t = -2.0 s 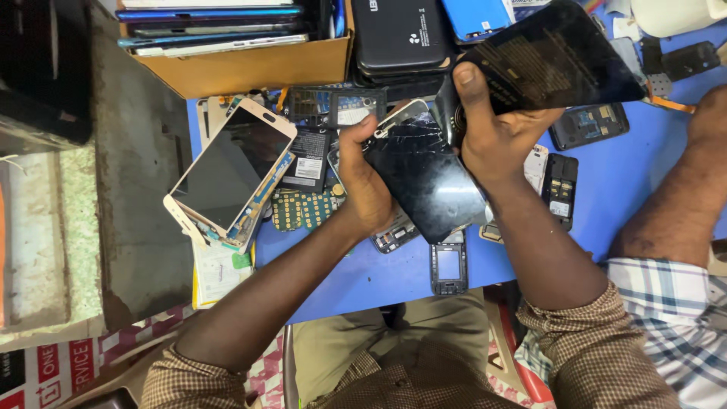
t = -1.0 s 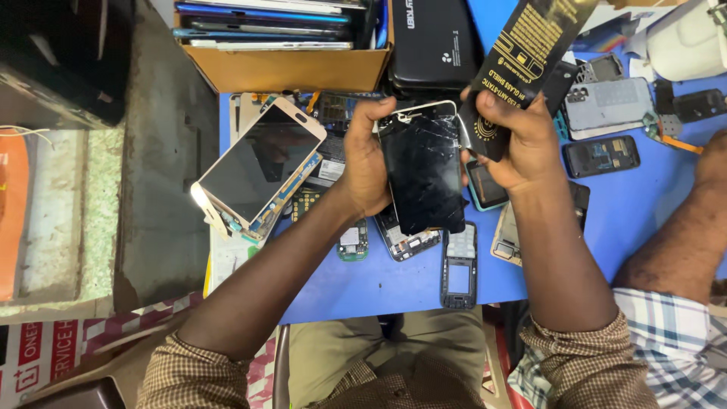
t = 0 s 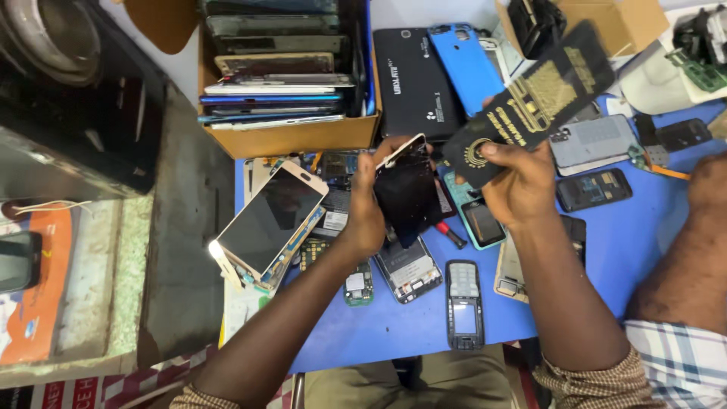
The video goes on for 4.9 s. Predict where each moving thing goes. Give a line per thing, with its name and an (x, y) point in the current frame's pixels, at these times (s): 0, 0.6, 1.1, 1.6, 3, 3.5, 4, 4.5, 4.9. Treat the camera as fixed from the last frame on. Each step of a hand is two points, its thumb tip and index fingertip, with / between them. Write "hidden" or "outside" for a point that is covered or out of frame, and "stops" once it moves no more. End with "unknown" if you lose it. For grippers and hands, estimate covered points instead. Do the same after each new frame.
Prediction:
black glass-shield card with gold print: (530, 105) (505, 99) (508, 132) (486, 130) (466, 183) (486, 108) (447, 76) (430, 77) (433, 85)
cracked phone display with white back and orange ribbon: (407, 193) (418, 212) (421, 222) (419, 227) (411, 238) (405, 188) (409, 170) (436, 170) (435, 169)
silver-edged phone frame: (404, 186) (417, 208) (419, 218) (417, 222) (409, 232) (405, 186) (405, 172) (434, 172) (433, 171)
left hand: (358, 146)/(420, 141) (406, 144)/(450, 175) (423, 153)/(460, 191) (423, 155)/(458, 195) (426, 170)/(456, 199) (383, 151)/(425, 134) (403, 176)/(395, 107) (409, 193)/(407, 115) (417, 189)/(406, 115)
right hand: (489, 148)/(493, 103) (483, 134)/(490, 112) (473, 147)/(480, 134) (469, 146)/(478, 139) (473, 182)/(456, 169) (480, 148)/(516, 94) (441, 199)/(440, 129) (437, 201)/(444, 120) (441, 198)/(449, 126)

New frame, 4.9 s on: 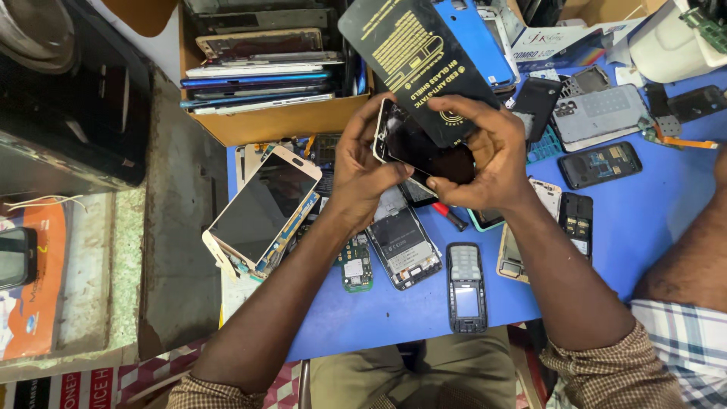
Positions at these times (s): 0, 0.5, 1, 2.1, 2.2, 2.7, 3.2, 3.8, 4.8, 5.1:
black glass-shield card with gold print: (418, 61) (422, 58) (428, 57) (436, 130) (436, 131) (376, 92) (391, 98) (417, 120) (436, 139) (430, 141)
cracked phone display with white back and orange ribbon: (425, 150) (426, 150) (427, 150) (419, 102) (418, 102) (401, 126) (418, 133) (441, 158) (466, 186) (469, 189)
silver-edged phone frame: (423, 152) (424, 152) (425, 152) (416, 104) (415, 104) (394, 124) (406, 126) (427, 131) hidden hidden
left hand: (407, 172)/(393, 95) (412, 177)/(392, 96) (410, 176)/(395, 103) (428, 163)/(366, 82) (424, 163)/(364, 74) (296, 109)/(379, 88) (314, 105)/(388, 94) (342, 102)/(394, 89) (383, 122)/(440, 129) (384, 130)/(431, 124)
right hand: (433, 179)/(437, 104) (435, 181)/(445, 101) (431, 182)/(447, 100) (453, 146)/(445, 82) (449, 144)/(445, 75) (426, 159)/(415, 142) (435, 168)/(427, 150) (450, 160)/(449, 134) (423, 156)/(414, 131) (422, 161)/(417, 137)

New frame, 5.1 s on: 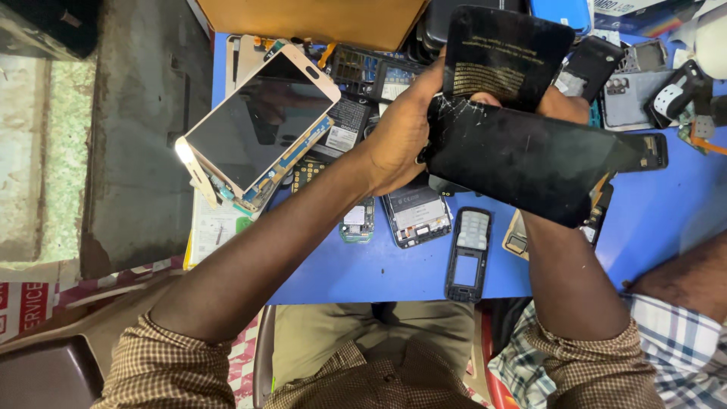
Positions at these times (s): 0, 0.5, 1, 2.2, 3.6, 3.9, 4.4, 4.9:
black glass-shield card with gold print: (498, 86) (496, 88) (501, 93) (511, 91) (496, 92) (489, 93) (495, 92) (478, 110)
cracked phone display with white back and orange ribbon: (525, 157) (528, 160) (523, 160) (524, 169) (519, 174) (511, 174) (514, 187) (402, 187)
left hand: (446, 57)/(496, 65) (442, 61)/(498, 80) (458, 64)/(499, 103) (447, 85)/(482, 93) (442, 82)/(488, 95) (443, 77)/(486, 99) (444, 85)/(486, 91) (459, 110)/(471, 96)
right hand: (483, 110)/(480, 78) (478, 104)/(480, 80) (477, 100)/(478, 84) (479, 100)/(477, 92) (470, 93)/(472, 87) (459, 95)/(469, 98) (486, 96)/(474, 93) (478, 96)/(479, 86)

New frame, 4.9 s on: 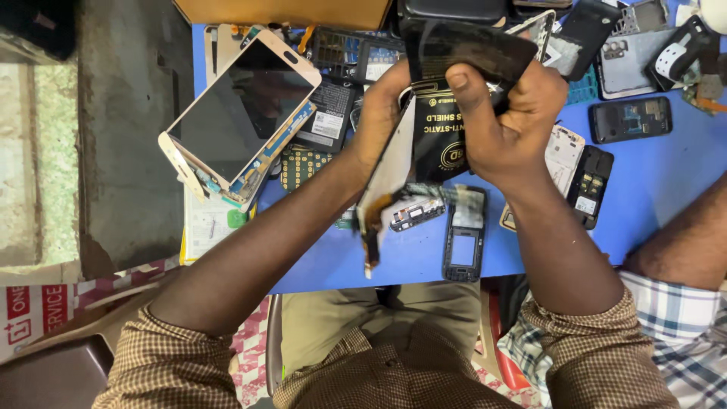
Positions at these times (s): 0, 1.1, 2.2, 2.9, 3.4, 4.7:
black glass-shield card with gold print: (457, 82) (429, 93) (395, 116) (455, 55) (465, 56) (432, 100)
cracked phone display with white back and orange ribbon: (389, 170) (357, 170) (374, 217) (361, 198) stops
silver-edged phone frame: (500, 64) (517, 61) (458, 65) (391, 50) (391, 21) (413, 14)
left hand: (441, 84)/(453, 67) (373, 20)/(466, 65) (355, 23)/(416, 27) outside outside outside/(430, 3)
right hand: (454, 66)/(457, 56) (433, 86)/(434, 68) (390, 203)/(377, 109) (427, 108)/(425, 79) (447, 86)/outside (410, 115)/(475, 20)

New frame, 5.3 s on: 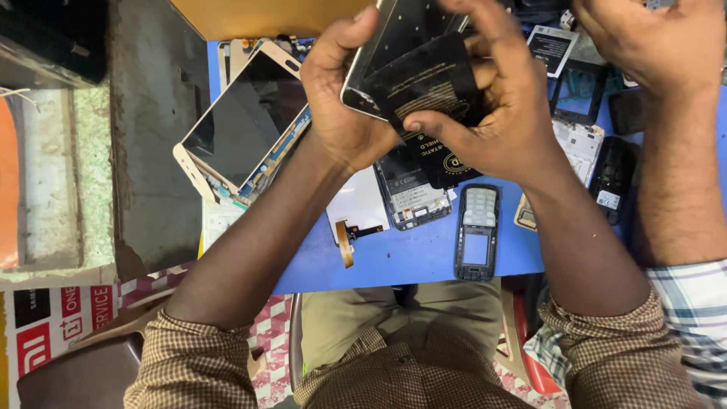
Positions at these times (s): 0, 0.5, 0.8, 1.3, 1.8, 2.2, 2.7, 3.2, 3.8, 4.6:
black glass-shield card with gold print: (432, 102) (435, 105) (437, 109) (435, 110) (438, 111) (439, 110) (437, 112) (431, 118) (435, 128) (434, 128)
silver-edged phone frame: (407, 32) (406, 38) (411, 40) (419, 43) (419, 47) (419, 47) (420, 50) (416, 56) (416, 63) (419, 63)
left hand: (360, 15)/(416, 20) (360, 20)/(408, 32) (368, 22)/(406, 33) (377, 24)/(410, 34) (379, 29)/(410, 39) (381, 30)/(420, 39) (381, 37)/(416, 42) (380, 42)/(404, 47) (368, 37)/(408, 52) (387, 51)/(410, 54)
right hand: (412, 123)/(462, 15) (414, 116)/(431, 92) (415, 119)/(435, 98) (414, 117)/(430, 93) (413, 119)/(435, 96) (419, 120)/(429, 91) (413, 118)/(425, 86) (408, 118)/(426, 98) (405, 114)/(415, 93) (411, 114)/(417, 102)

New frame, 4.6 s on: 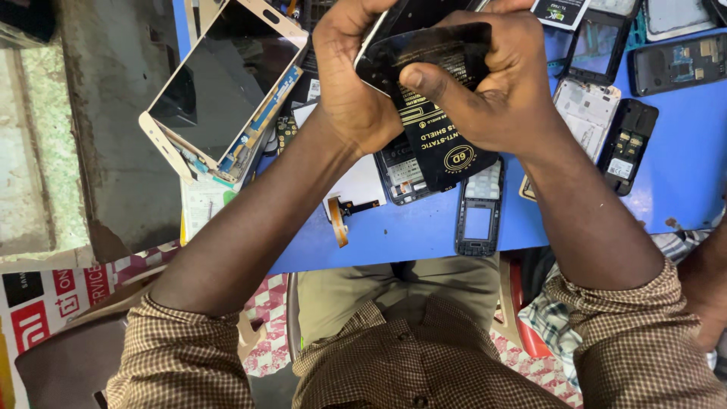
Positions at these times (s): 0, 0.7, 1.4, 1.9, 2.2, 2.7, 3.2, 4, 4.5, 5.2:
silver-edged phone frame: (420, 17) (424, 17) (435, 32) (419, 48) (416, 49) (414, 54) (408, 54) (405, 67) (410, 85) (410, 89)
left hand: (383, 3)/(409, 6) (387, 3)/(420, 7) (417, 4)/(450, 19) outside/(461, 14) outside/(455, 18) (407, 1)/(451, 19) outside/(447, 25) outside/(460, 24) outside/(464, 32) (431, 12)/(470, 36)
right hand: (410, 79)/(417, 65) (402, 79)/(409, 70) (415, 82)/(426, 59) (426, 53)/(445, 35) (415, 59)/(432, 51) (420, 58)/(426, 53) (419, 57)/(416, 48) (430, 46)/(431, 33) (420, 57)/(439, 46) (412, 67)/(416, 63)

